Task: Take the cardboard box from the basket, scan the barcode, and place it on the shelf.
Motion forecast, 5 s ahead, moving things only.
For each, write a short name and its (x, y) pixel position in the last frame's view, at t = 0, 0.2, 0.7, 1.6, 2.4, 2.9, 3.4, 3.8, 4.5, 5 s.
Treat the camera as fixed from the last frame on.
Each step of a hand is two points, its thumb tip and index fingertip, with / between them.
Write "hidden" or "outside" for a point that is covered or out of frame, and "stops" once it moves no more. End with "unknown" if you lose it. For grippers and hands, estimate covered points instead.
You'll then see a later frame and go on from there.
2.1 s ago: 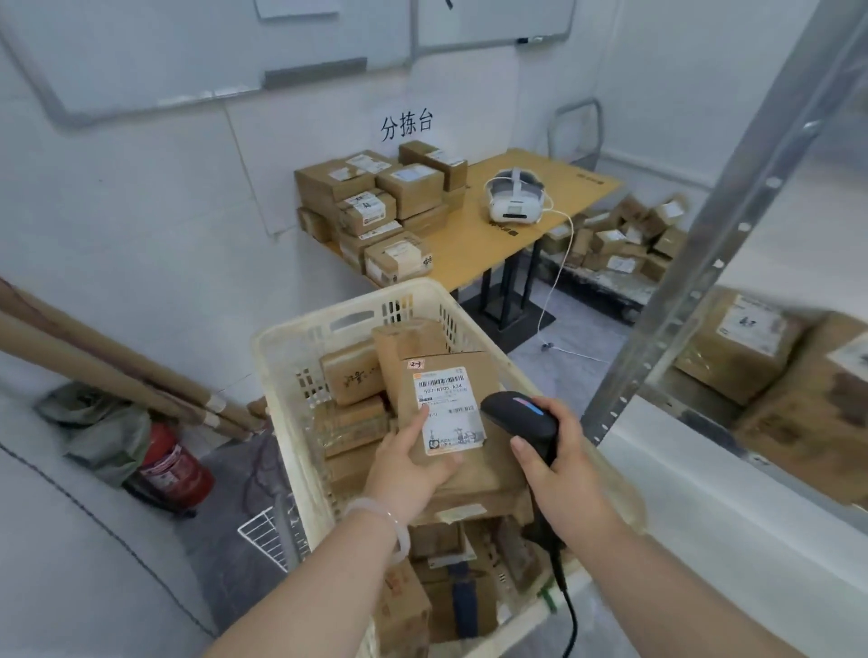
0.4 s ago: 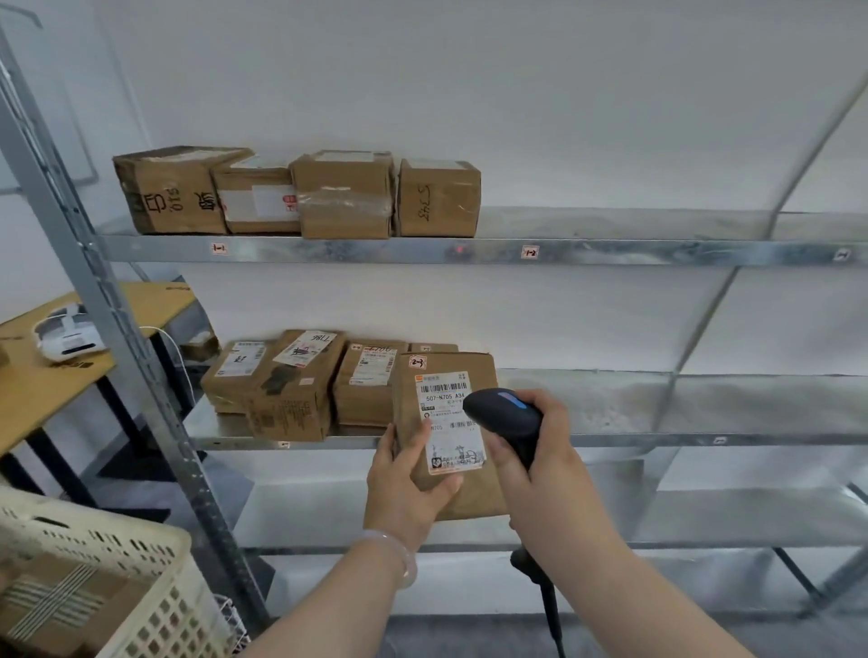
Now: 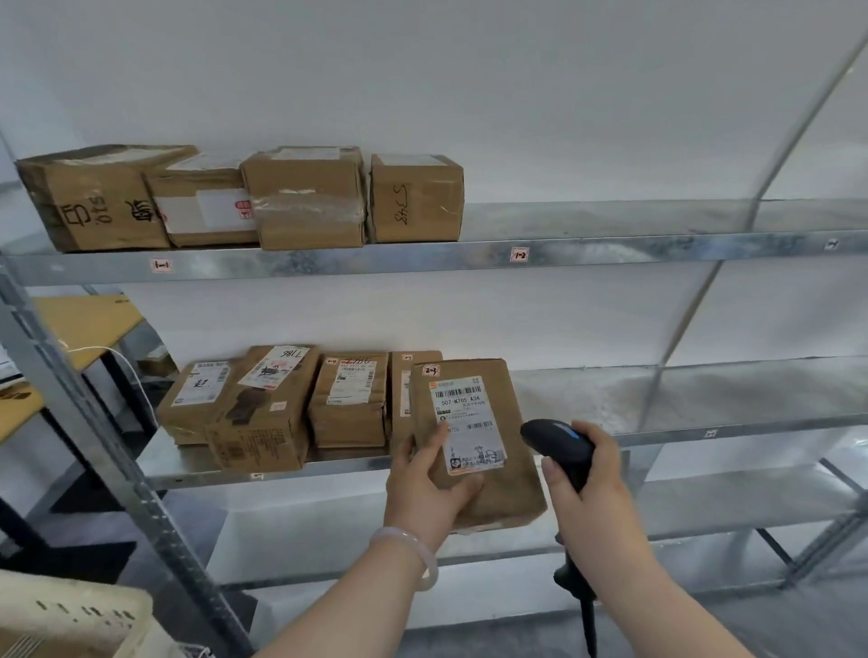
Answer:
black barcode scanner: (562, 446) (582, 448) (581, 417) (537, 387) (302, 462) outside outside outside outside outside
wide cardboard box with white label: (475, 440) (504, 431) (516, 429) (486, 394) (482, 384) stops
left hand: (480, 477)/(448, 420) (506, 457)/(479, 405) (536, 441)/(500, 412) (502, 409)/(475, 374) (268, 502)/(217, 472) outside outside outside outside outside
right hand: (543, 457)/(567, 429) (568, 457)/(590, 428) (574, 428)/(586, 404) (530, 399)/(540, 371) (304, 490)/(299, 446) outside outside outside outside outside

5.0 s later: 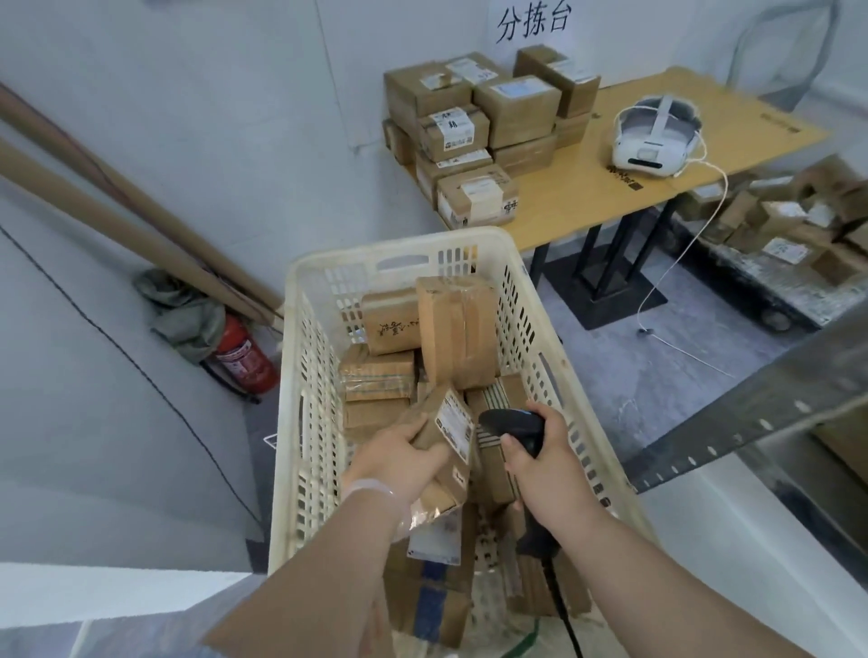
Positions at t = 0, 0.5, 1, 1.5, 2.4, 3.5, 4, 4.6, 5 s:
black barcode scanner: (517, 429) (526, 421) (592, 507) outside hidden hidden hidden hidden hidden
narrow cardboard box with yellow-edged label: (437, 454) (465, 412) (515, 429) outside hidden hidden hidden hidden hidden
left hand: (447, 444)/(433, 408) (458, 451)/(430, 380) (510, 512)/(498, 369) outside/(805, 507) unknown
right hand: (507, 432)/(525, 399) (511, 434)/(546, 397) (554, 538)/(635, 503) outside unknown

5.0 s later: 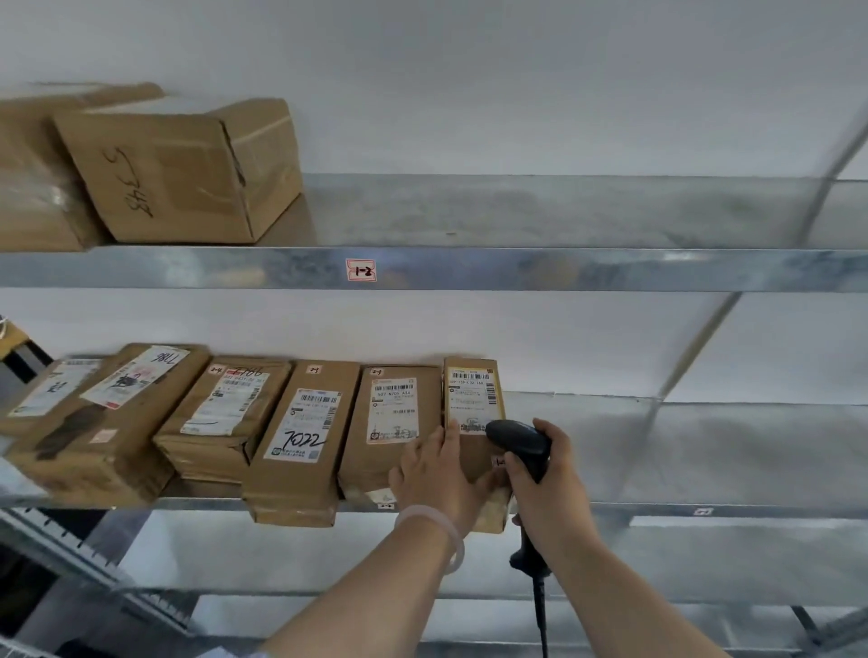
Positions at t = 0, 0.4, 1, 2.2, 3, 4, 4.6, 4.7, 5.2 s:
black barcode scanner: (521, 442) (490, 439) outside outside outside outside outside outside outside
narrow cardboard box with yellow-edged label: (475, 427) (470, 445) stops
left hand: (495, 459)/(450, 411) (440, 462)/(400, 410) outside outside outside outside outside outside outside
right hand: (508, 455)/(530, 421) (476, 462)/(498, 419) outside outside outside outside outside outside outside

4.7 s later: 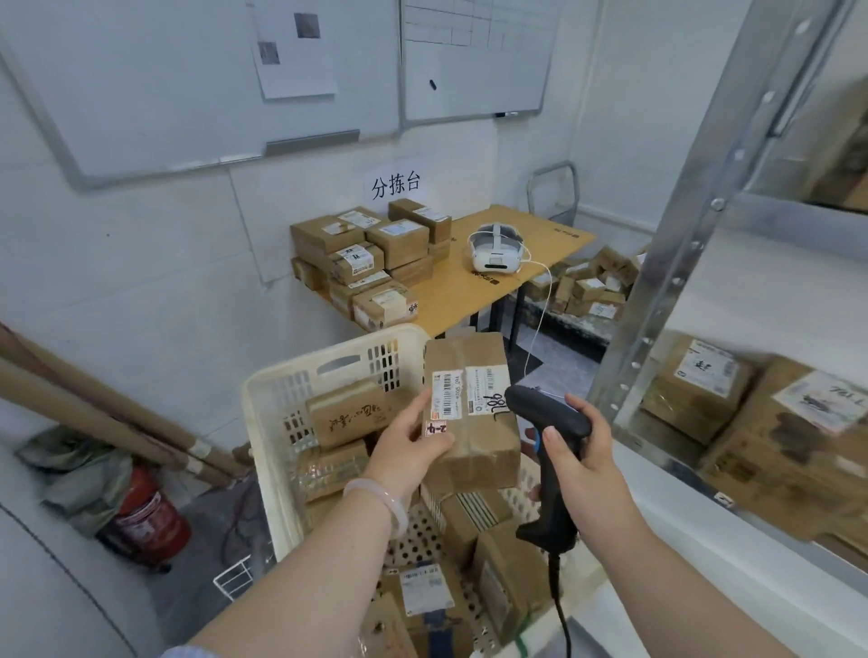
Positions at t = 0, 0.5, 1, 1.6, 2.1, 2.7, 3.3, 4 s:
black barcode scanner: (551, 415) (629, 450) (783, 484) outside outside hidden hidden hidden
taped cardboard box marked 986: (471, 411) (535, 416) (645, 424) (857, 480) outside outside hidden hidden
left hand: (455, 437)/(438, 379) (533, 452)/(509, 381) (642, 467)/(639, 374) outside outside unknown
right hand: (546, 427)/(564, 395) (617, 465)/(646, 434) (755, 515)/(815, 462) outside outside unknown

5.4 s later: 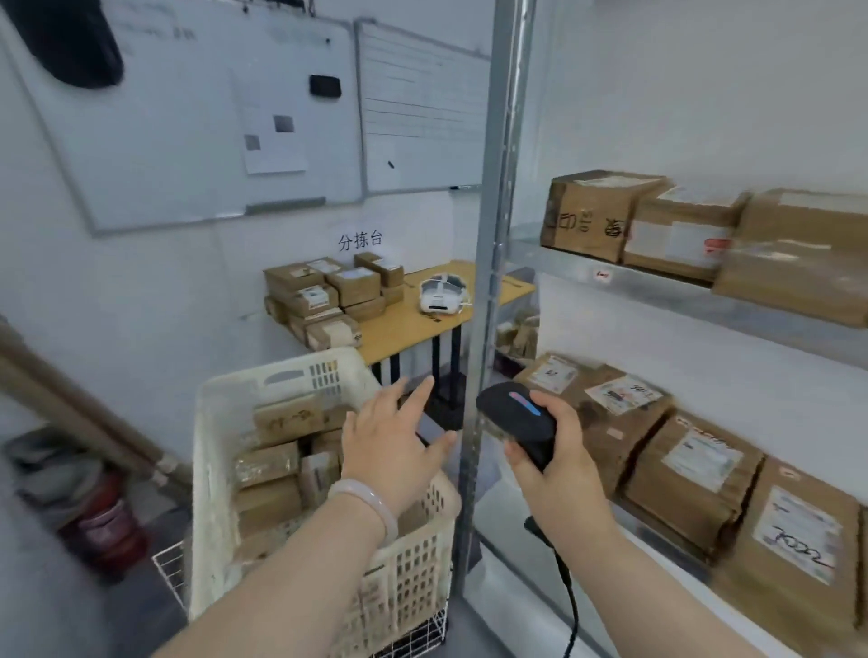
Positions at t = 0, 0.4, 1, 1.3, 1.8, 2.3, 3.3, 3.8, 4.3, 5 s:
black barcode scanner: (518, 417) (401, 420) (343, 444) (334, 457) (330, 416) (355, 400) (336, 385) (342, 391) (325, 385) (394, 407)
small cardboard box with clear tape and red print: hidden (272, 588) (272, 588) (272, 588) (257, 426) (278, 400) (281, 403) (276, 402) (280, 404) (328, 409)
left hand: (452, 423)/(428, 370) (322, 446)/(304, 407) (300, 534)/(278, 515) (268, 565)/(273, 542) (259, 436)/(255, 407) (284, 402)/(277, 372) (319, 405)/(292, 380) (303, 407)/(285, 377) (315, 410)/(280, 372) (353, 427)/(321, 370)
right hand: (508, 443)/(531, 397) (393, 442)/(407, 404) (341, 467)/(339, 430) (332, 475)/(332, 442) (322, 431)/(333, 399) (345, 408)/(364, 384) (328, 392)/(345, 369) (335, 392)/(354, 370) (315, 394)/(335, 367) (385, 415)/(405, 388)

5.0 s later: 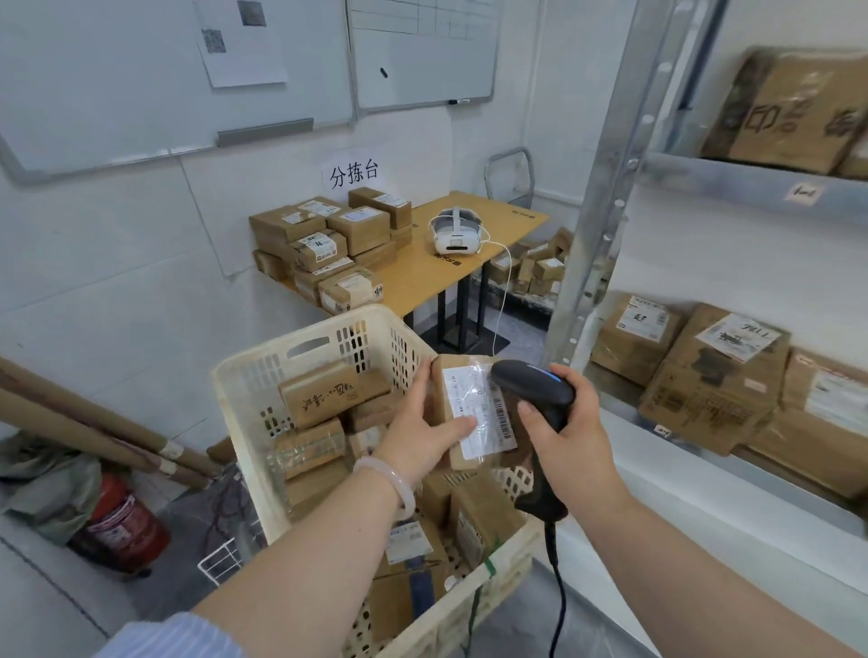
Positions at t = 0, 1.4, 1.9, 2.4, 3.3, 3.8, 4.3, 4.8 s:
black barcode scanner: (534, 391) outside outside outside hidden hidden hidden hidden
small cardboard box with clear tape and red print: (477, 411) outside outside outside hidden hidden hidden outside
left hand: (474, 418)/(424, 350) outside outside outside unknown
right hand: (522, 402)/(547, 366) outside outside outside unknown

